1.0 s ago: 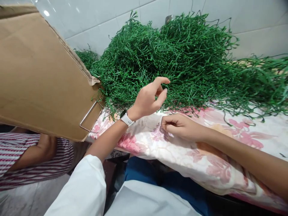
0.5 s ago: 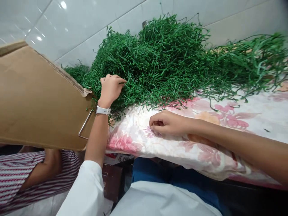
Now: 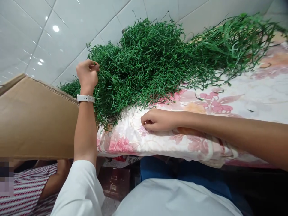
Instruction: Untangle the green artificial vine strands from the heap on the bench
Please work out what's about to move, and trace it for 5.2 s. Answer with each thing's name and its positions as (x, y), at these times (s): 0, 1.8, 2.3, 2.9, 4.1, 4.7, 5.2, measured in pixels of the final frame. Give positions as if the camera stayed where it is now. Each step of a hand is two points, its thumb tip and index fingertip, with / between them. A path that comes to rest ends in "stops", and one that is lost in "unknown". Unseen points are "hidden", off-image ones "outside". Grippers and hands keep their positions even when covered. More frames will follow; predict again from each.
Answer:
tangled green artificial vine bunch: (97, 71) hidden hidden (123, 71) (138, 114) (160, 108) (162, 108)
right hand: (148, 127)/(148, 130) (147, 128)/(148, 131) (146, 129)/(148, 131) (166, 50)/(141, 75) (162, 112)/(150, 103) (164, 111)/(161, 108) (159, 100)/(167, 105)

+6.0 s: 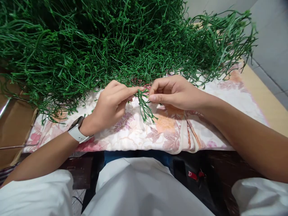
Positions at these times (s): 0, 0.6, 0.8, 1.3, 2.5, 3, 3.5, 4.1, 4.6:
tangled green artificial vine bunch: (142, 102) (144, 108) (144, 105) (148, 104) (148, 108) (148, 107) (146, 109) (144, 109) (138, 113)
green artificial vine sprig: hidden hidden hidden (158, 94) (234, 33) hidden hidden hidden hidden
green artificial vine sprig: hidden hidden hidden hidden hidden hidden hidden (152, 101) (144, 106)
left hand: (133, 98)/(144, 93) (133, 102)/(138, 105) (131, 102)/(136, 104) (125, 104)/(133, 110) (133, 107)/(136, 110) (138, 108)/(137, 109) (134, 107)/(135, 110) (131, 104)/(131, 105) (144, 116)/(138, 108)
right hand: (146, 99)/(151, 101) (140, 114)/(145, 109) (142, 104)/(150, 108) (154, 90)/(163, 96) (208, 36)/(210, 36) (148, 105)/(146, 101) (147, 103)/(150, 104) (151, 102)/(156, 107) (140, 114)/(150, 117)

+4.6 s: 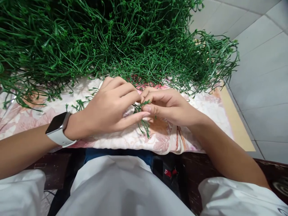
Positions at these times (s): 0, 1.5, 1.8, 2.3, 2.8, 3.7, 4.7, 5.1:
tangled green artificial vine bunch: (138, 110) (138, 114) (141, 110) (137, 97) (132, 99) (124, 106) (110, 102) (116, 110)
green artificial vine sprig: (146, 104) (221, 47) hidden hidden hidden hidden hidden hidden
green artificial vine sprig: hidden hidden hidden hidden (168, 95) (159, 82) (208, 103) (214, 58)
left hand: (144, 114)/(137, 105) (152, 109)/(138, 109) (148, 111)/(143, 110) (149, 98)/(136, 94) (142, 99)/(125, 101) (146, 91)/(132, 108) (121, 70)/(98, 85) (135, 85)/(119, 99)
right hand: (142, 112)/(149, 116) (209, 47)/(208, 61) (161, 89)/(156, 92) (156, 98)/(159, 103) (173, 92)/(177, 102) (145, 105)/(150, 91) (172, 105)/(170, 113) (209, 64)/(212, 60)

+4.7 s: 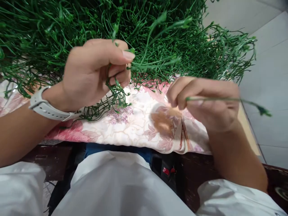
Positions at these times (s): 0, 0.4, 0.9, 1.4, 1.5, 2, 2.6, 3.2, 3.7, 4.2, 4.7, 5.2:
tangled green artificial vine bunch: (117, 96) (122, 105) (125, 108) (126, 114) (125, 116) (122, 120) (115, 123) (119, 113) (120, 113) (125, 113) (127, 119) (127, 118)
green artificial vine sprig: (230, 101) (229, 54) hidden hidden hidden hidden hidden hidden hidden hidden hidden hidden
green artificial vine sprig: hidden hidden hidden (173, 100) (170, 106) (172, 113) (220, 98) (217, 51) hidden hidden hidden hidden
left hand: (130, 61)/(107, 75) (144, 79)/(127, 93) (156, 82)/(139, 104) (154, 106)/(131, 113) (151, 109)/(126, 114) (149, 119)/(123, 118) (142, 112)/(115, 116) (151, 81)/(139, 100) (163, 78)/(144, 102) (165, 81)/(140, 105) (158, 114)/(142, 119) (166, 109)/(139, 118)
right hand: (185, 102)/(181, 111) (222, 61)/(227, 56) (156, 98)/(161, 74) (157, 103)/(152, 106) (159, 108)/(155, 111) (156, 119)/(162, 122) (223, 74)/(206, 88) (213, 52)/(219, 43) (163, 94)/(158, 75) (153, 96)/(152, 97) (162, 105)/(153, 106) (150, 114)/(152, 106)

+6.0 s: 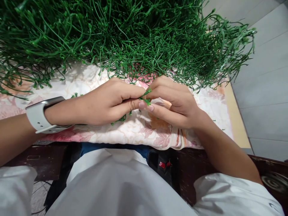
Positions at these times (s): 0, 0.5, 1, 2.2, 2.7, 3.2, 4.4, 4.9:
tangled green artificial vine bunch: (125, 115) (134, 121) (138, 134) (137, 135) (142, 123) (142, 122) (125, 137) (100, 144)
green artificial vine sprig: hidden hidden hidden hidden hidden hidden (144, 146) (159, 160)
left hand: (153, 108)/(128, 111) (137, 120)/(127, 129) (133, 130)/(121, 140) (123, 124)/(116, 134) (136, 117)/(127, 129) (136, 122)/(120, 127) (126, 144)/(110, 149) (109, 161)/(90, 171)
right hand: (146, 109)/(146, 109) (151, 125)/(156, 131) (147, 135)/(163, 140) (169, 99)/(171, 99) (186, 58)/(173, 67) (143, 128)/(145, 131) (151, 144)/(170, 150) (160, 157)/(177, 158)

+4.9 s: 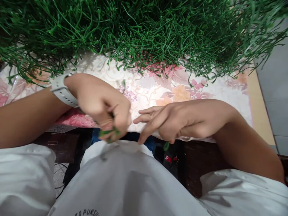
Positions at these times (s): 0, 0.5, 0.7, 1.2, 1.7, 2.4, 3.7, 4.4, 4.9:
tangled green artificial vine bunch: (110, 127) (126, 104) (128, 100) (126, 101) (128, 99) (129, 100) stops
left hand: (118, 142)/(101, 148) (152, 97)/(134, 106) (155, 89)/(134, 100) (155, 94)/(133, 97) (153, 93)/(133, 94) (152, 91)/(134, 97) (153, 93)/(139, 99) (155, 95)/(140, 100) (153, 94)/(139, 102)
right hand: (168, 142)/(185, 144) (245, 5)/(231, 31) (223, 15)/(222, 41) (217, 21)/(224, 32) (245, 74)/(213, 87) (261, 79)/(250, 92) (240, 86)/(243, 96) (247, 104)/(223, 108) (249, 116)/(228, 118)

